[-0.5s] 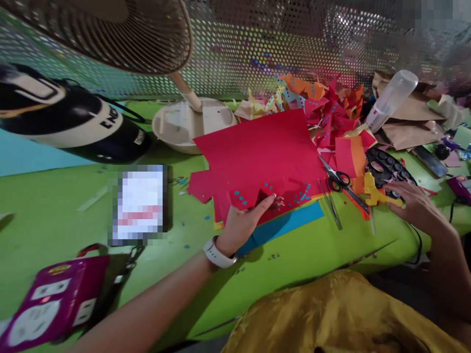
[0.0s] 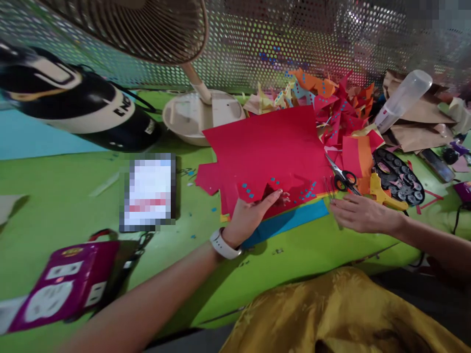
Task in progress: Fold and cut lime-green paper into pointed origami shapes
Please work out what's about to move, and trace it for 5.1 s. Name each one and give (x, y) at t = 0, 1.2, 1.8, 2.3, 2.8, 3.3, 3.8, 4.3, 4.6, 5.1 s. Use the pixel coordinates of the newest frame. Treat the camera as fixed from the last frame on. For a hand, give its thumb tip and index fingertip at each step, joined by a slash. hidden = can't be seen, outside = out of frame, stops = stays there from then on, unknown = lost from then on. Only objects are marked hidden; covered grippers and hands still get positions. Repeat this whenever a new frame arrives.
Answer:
metal tweezers: (333, 203) (318, 211) (306, 217) (308, 208) (322, 201) (343, 180) (344, 197) (340, 200) stops
left hand: (280, 196)/(281, 193) (282, 191)/(281, 189) (280, 189)/(280, 187) (280, 187)/(275, 203) (281, 186)/(276, 206) (279, 187)/(277, 196) (280, 189)/(278, 201) stops
right hand: (343, 216)/(332, 220) (323, 220)/(315, 222) (308, 219)/(302, 217) (302, 213)/(297, 204) (318, 207)/(307, 201) (328, 188)/(326, 179) (327, 200)/(320, 196) (325, 201)/(318, 198) stops

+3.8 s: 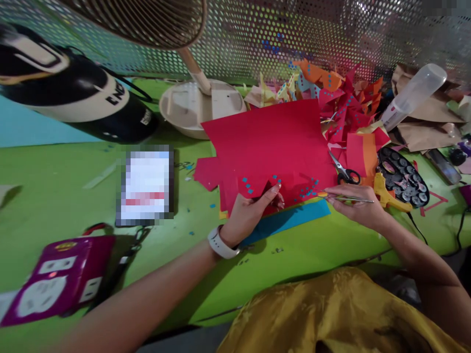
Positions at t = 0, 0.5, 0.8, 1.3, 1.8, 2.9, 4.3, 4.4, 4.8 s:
metal tweezers: (349, 198) (344, 200) (342, 200) (342, 199) (341, 199) (339, 198) (324, 202) stops
right hand: (330, 200)/(323, 195) (328, 201)/(320, 197) (327, 201)/(320, 197) (327, 200)/(320, 198) (327, 200)/(319, 198) (317, 198)/(304, 196) (305, 204)/(290, 198) (306, 202)/(292, 196) (305, 203)/(291, 201)

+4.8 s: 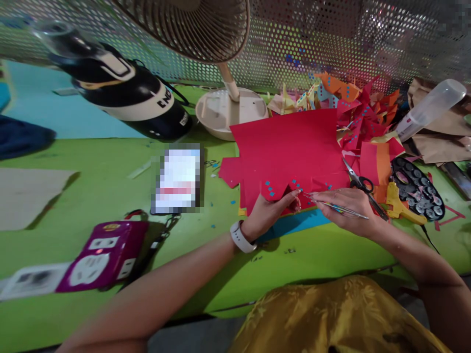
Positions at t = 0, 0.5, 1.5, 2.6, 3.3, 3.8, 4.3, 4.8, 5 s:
metal tweezers: (338, 207) (338, 206) (340, 205) (332, 186) (331, 186) (331, 187) (327, 190) (349, 172) (360, 163)
small red paper cutout with blue dots: (282, 188) (282, 189) (283, 189) (289, 194) (290, 189) (289, 191) (288, 194) (310, 163) (320, 151)
left hand: (303, 191)/(299, 203) (302, 192)/(299, 204) (303, 193)/(298, 206) (309, 204)/(305, 202) (308, 202)/(305, 199) (309, 203)/(305, 200) (306, 200)/(305, 195) (291, 187)/(292, 188) (297, 192)/(296, 194)
right hand: (321, 206)/(308, 203) (321, 204)/(309, 201) (321, 203)/(311, 201) (314, 196)/(312, 181) (314, 196)/(311, 179) (313, 196)/(310, 179) (311, 200)/(307, 183) (330, 175)/(331, 160) (340, 166)/(343, 150)

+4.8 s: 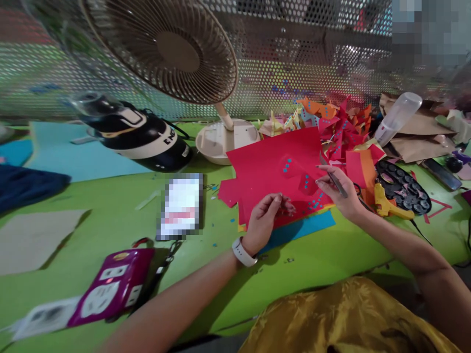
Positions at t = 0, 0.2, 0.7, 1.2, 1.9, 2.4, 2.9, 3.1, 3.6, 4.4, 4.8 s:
metal tweezers: (334, 177) (342, 168) (330, 186) (319, 189) (317, 194) (313, 199) (313, 199) (321, 192) (341, 169) (316, 198) (318, 199)
small red paper cutout with blue dots: (298, 175) (306, 163) (291, 191) (305, 205) (310, 210) (309, 212) (308, 211) (309, 210) (304, 203) (309, 209) (311, 216)
left hand: (283, 198)/(286, 200) (289, 201)/(290, 204) (276, 192)/(278, 194) (293, 203)/(293, 210) (297, 209)/(295, 217) (298, 210)/(295, 217) (298, 210)/(294, 219) (297, 209)/(294, 219) (288, 202)/(287, 209) (298, 212)/(294, 219) (299, 213)/(295, 221)
right hand: (317, 183)/(317, 169) (324, 173)/(326, 160) (313, 194)/(310, 181) (299, 215)/(299, 184) (299, 218)/(297, 195) (309, 206)/(293, 199) (313, 204)/(294, 201) (319, 196)/(300, 191) (325, 177)/(322, 169) (308, 204)/(307, 205) (313, 203)/(309, 205)

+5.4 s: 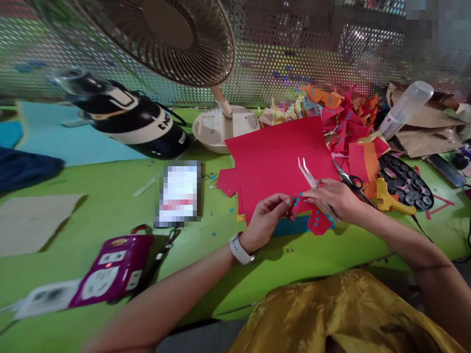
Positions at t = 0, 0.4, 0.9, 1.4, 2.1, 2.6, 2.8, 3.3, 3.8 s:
metal tweezers: (315, 188) (310, 190) (313, 191) (327, 185) (360, 129) (336, 198) (335, 195) (328, 198) (334, 202)
small red paper cutout with blue dots: (310, 212) (311, 214) (310, 212) (304, 197) (343, 121) hidden hidden hidden hidden
left hand: (295, 201)/(293, 206) (296, 203)/(294, 207) (297, 203)/(295, 207) (286, 194)/(287, 193) (284, 190)/(284, 186) (265, 177)/(269, 175) (272, 178)/(267, 157) (292, 211)/(289, 183) (294, 206)/(290, 169)
right hand: (312, 201)/(302, 198) (313, 202)/(302, 202) (315, 203)/(304, 204) (310, 199)/(307, 185) (353, 129)/(356, 127) (327, 213)/(320, 202) (325, 210)/(320, 199) (321, 223)/(314, 202) (327, 226)/(318, 204)

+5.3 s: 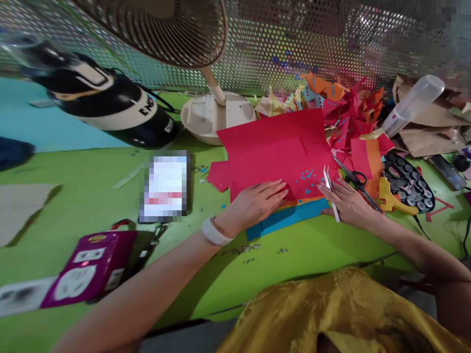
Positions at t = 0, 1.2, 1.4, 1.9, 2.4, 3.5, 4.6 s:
metal tweezers: (331, 194) (323, 193) (325, 188) (327, 189) (312, 211) (335, 206) (331, 212)
left hand: (280, 202)/(289, 195) (280, 207)/(294, 201) (279, 206)/(294, 202) (281, 208)/(295, 202) (278, 207)/(292, 203) (285, 213)/(295, 203) (286, 212)/(295, 203)
right hand: (321, 213)/(315, 189) (311, 217)/(305, 184) (321, 198)/(308, 185) (318, 200)/(308, 187) (306, 238)/(298, 210) (314, 210)/(312, 208) (314, 213)/(308, 209)

